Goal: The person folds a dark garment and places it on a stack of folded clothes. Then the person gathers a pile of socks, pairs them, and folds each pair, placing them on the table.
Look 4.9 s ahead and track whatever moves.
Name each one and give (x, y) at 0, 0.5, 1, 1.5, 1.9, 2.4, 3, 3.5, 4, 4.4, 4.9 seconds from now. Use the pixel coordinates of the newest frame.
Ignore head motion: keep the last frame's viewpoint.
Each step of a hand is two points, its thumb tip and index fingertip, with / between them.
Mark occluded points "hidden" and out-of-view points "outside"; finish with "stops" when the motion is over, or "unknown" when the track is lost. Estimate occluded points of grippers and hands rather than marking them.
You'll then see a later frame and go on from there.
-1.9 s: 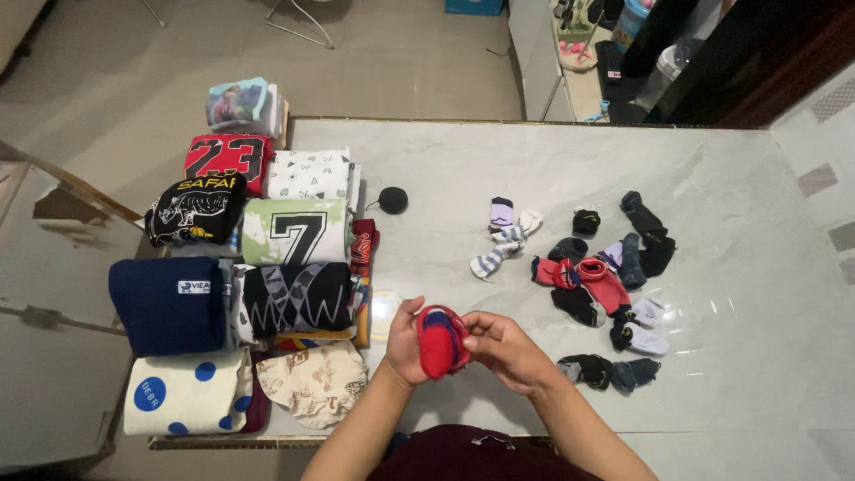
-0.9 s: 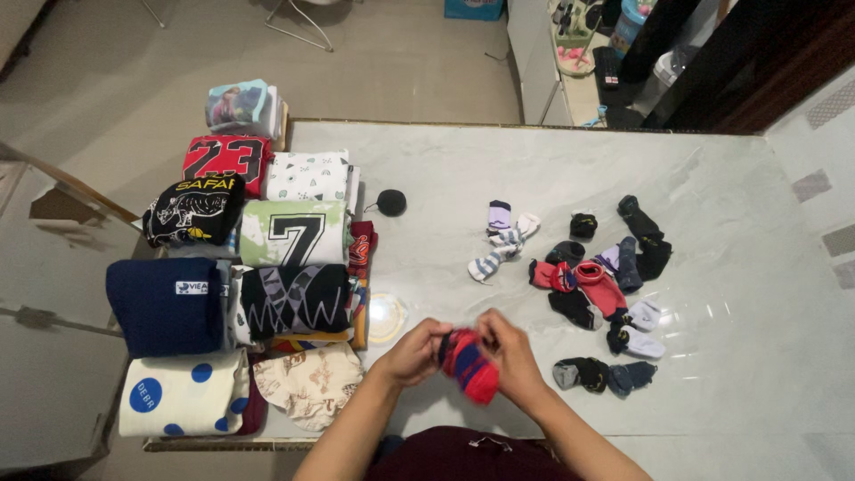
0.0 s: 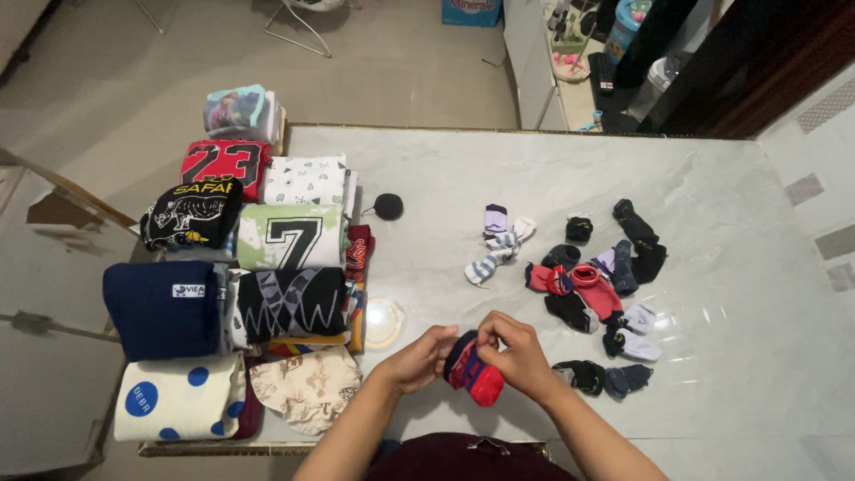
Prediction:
red and navy socks: (473, 369) (466, 393) (470, 362) (482, 332) (460, 335) (460, 331) (456, 336) (450, 338) (470, 319) (439, 322) (467, 312)
left hand: (443, 326)/(473, 359) (458, 335)/(462, 378) (465, 334)/(469, 351) (459, 339)/(461, 313) (446, 329)/(443, 316) (447, 332)/(444, 313) (455, 346)/(449, 324) (441, 338)/(447, 322) (461, 331)/(453, 308) (436, 322)/(434, 310) (461, 340)/(448, 307)
right hand: (476, 348)/(481, 341) (483, 374)/(469, 358) (477, 340)/(481, 329) (488, 323)/(489, 313) (473, 338)/(476, 327) (474, 332)/(476, 313) (475, 336)/(476, 322) (462, 347)/(462, 328) (474, 323)/(479, 306) (456, 336)/(453, 316) (471, 317)/(484, 309)

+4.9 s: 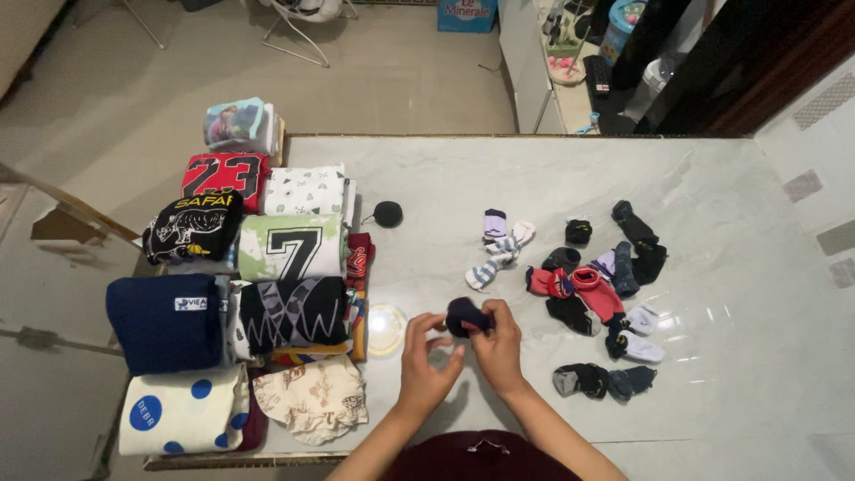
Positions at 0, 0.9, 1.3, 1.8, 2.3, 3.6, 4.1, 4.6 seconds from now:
red and navy socks: (466, 318) (470, 318) (452, 309) (462, 322) (454, 305) stops
left hand: (460, 347)/(447, 314) (462, 343)/(458, 320) (441, 322)/(435, 301) (454, 338)/(445, 327) (447, 325)/(442, 297) (454, 332)/(447, 294) (452, 332)/(446, 317) (452, 325)/(443, 308)
right hand: (470, 324)/(483, 315) (478, 318)/(486, 298) (462, 338)/(460, 306) (470, 327)/(478, 322) (469, 331)/(470, 308) (472, 321)/(476, 297) (460, 322)/(470, 308) (462, 326)/(470, 307)

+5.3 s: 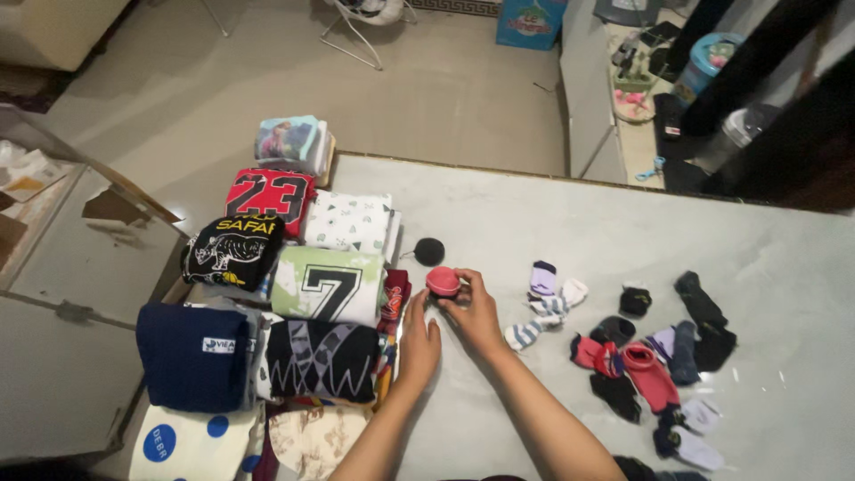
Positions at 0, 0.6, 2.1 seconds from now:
red and navy socks: (444, 282) (425, 280) (425, 280)
white sock with gray stripes: (528, 331) (528, 327) (500, 395)
left hand: (431, 323)/(425, 290) (489, 345)/(482, 312) (490, 410)/(488, 409)
right hand: (441, 304)/(455, 273) (520, 340)/(524, 325) (508, 418)/(511, 407)

